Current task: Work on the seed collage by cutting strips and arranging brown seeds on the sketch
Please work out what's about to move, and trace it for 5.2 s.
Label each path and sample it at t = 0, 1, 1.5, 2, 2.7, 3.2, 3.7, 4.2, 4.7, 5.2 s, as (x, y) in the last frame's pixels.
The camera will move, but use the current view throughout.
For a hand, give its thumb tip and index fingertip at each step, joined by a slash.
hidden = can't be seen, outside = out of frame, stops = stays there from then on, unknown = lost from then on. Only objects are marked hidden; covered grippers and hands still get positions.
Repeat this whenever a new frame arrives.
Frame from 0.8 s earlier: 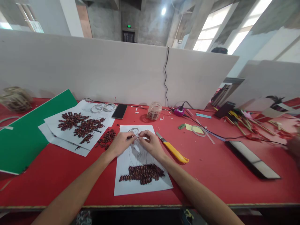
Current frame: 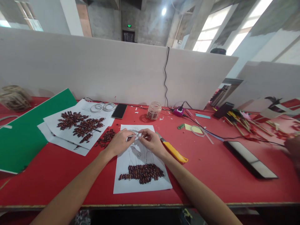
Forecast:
white tape roll: (133, 134) (133, 133) (132, 133) (133, 133) (133, 130) (133, 127) (135, 130) stops
thin tape strip: hidden hidden hidden hidden hidden (139, 132) (138, 135) (139, 136) (138, 137) (139, 144)
left hand: (135, 136)/(137, 138) (135, 138)/(135, 142) (134, 137)/(134, 140) (137, 138)/(136, 142) (134, 136)/(135, 141) (132, 131)/(135, 131) (137, 134)/(136, 136) (134, 132)/(133, 135) (135, 134)/(133, 138) (134, 143)/(132, 145)
right hand: (139, 137)/(139, 133) (141, 136)/(140, 134) (147, 138)/(141, 136) (139, 139)/(139, 139) (139, 137)/(134, 136) (141, 137)/(140, 138) (140, 139)/(137, 136) (149, 131)/(147, 132) (146, 133)/(145, 133) (147, 143)/(150, 149)

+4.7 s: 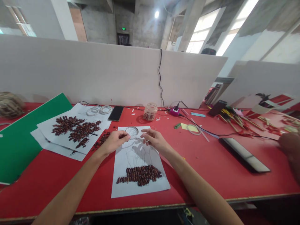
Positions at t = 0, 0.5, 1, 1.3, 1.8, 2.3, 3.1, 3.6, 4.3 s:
thin tape strip: (135, 138) (137, 145) (135, 149) (135, 150) stops
left hand: (131, 136)/(130, 139) (131, 145)/(129, 147) (128, 151)/(126, 152) (127, 153)/(126, 152) (129, 156)/(125, 151) (130, 157)/(122, 152) (130, 158)/(122, 152) (129, 158)/(122, 152) (126, 156)/(121, 153)
right hand: (143, 134)/(142, 134) (144, 144)/(147, 150) (142, 148)/(150, 152) (142, 149)/(149, 153) (141, 149)/(148, 153) (142, 149)/(147, 153) (144, 151)/(146, 153) (144, 152)/(146, 153) (149, 146)/(139, 145)

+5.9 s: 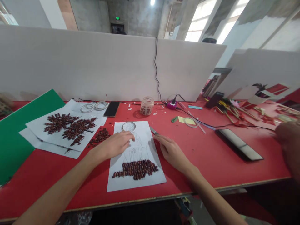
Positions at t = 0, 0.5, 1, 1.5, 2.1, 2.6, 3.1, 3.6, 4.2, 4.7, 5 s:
left hand: (128, 141)/(132, 142) (134, 145)/(142, 140) (126, 134)/(132, 132) (130, 132)/(132, 133) (130, 133)/(133, 134) (131, 133)/(134, 136) (132, 135)/(135, 133) (133, 137)/(137, 136) (133, 137)/(137, 136) (133, 136)/(136, 135) (131, 136)/(132, 137)
right hand: (163, 143)/(153, 137) (155, 151)/(146, 145) (159, 138)/(158, 142) (133, 135)/(130, 126) (135, 136)/(130, 132) (135, 137)/(129, 132) (136, 135)/(134, 128) (135, 135)/(134, 134) (135, 134)/(133, 132) (135, 134)/(134, 135) (138, 132)/(138, 132)

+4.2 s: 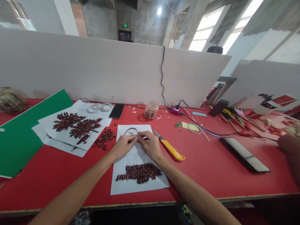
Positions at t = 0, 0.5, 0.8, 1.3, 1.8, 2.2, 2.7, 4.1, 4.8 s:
white tape roll: (131, 133) (131, 133) (133, 133) (129, 131) (128, 131) (129, 132) (130, 133) (122, 128) (122, 128)
left hand: (137, 139)/(140, 138) (137, 139)/(140, 137) (135, 138)/(136, 139) (131, 135)/(133, 135) (130, 135)/(132, 135) (133, 138)/(134, 139) (134, 138)/(135, 139) (134, 135)/(135, 131) (136, 135)/(135, 137)
right hand: (139, 136)/(137, 134) (139, 136)/(138, 137) (142, 134)/(142, 135) (148, 130)/(149, 132) (147, 131)/(147, 130) (137, 140)/(134, 131) (138, 139)/(137, 130) (140, 139)/(138, 138) (139, 137)/(136, 135)

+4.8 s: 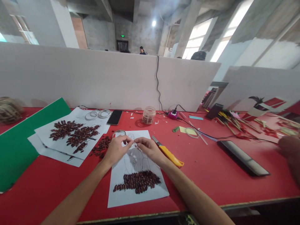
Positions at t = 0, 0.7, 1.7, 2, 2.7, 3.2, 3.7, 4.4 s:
thin tape strip: (134, 142) (134, 143) (131, 148) (132, 149) (130, 145) (133, 148) (132, 155) (132, 154)
left hand: (133, 141)/(133, 143) (127, 143)/(127, 145) (124, 145)/(122, 149) (126, 147)/(123, 150) (124, 143)/(123, 146) (127, 149)/(126, 149) (125, 156)/(125, 150) (125, 155)/(126, 155)
right hand: (137, 143)/(134, 141) (142, 142)/(146, 147) (137, 150)/(137, 151) (140, 148)/(142, 151) (138, 145)/(140, 149) (139, 146)/(141, 150) (139, 151)/(143, 154) (137, 151)/(142, 156)

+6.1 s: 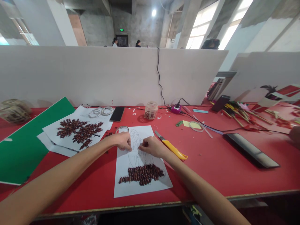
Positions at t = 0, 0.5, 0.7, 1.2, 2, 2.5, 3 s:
right hand: (140, 148)/(144, 149) (140, 148)/(144, 150) (140, 148)/(144, 150) (140, 149)/(144, 150) (150, 142)/(147, 140) (152, 152)/(144, 151) (155, 153)/(146, 151)

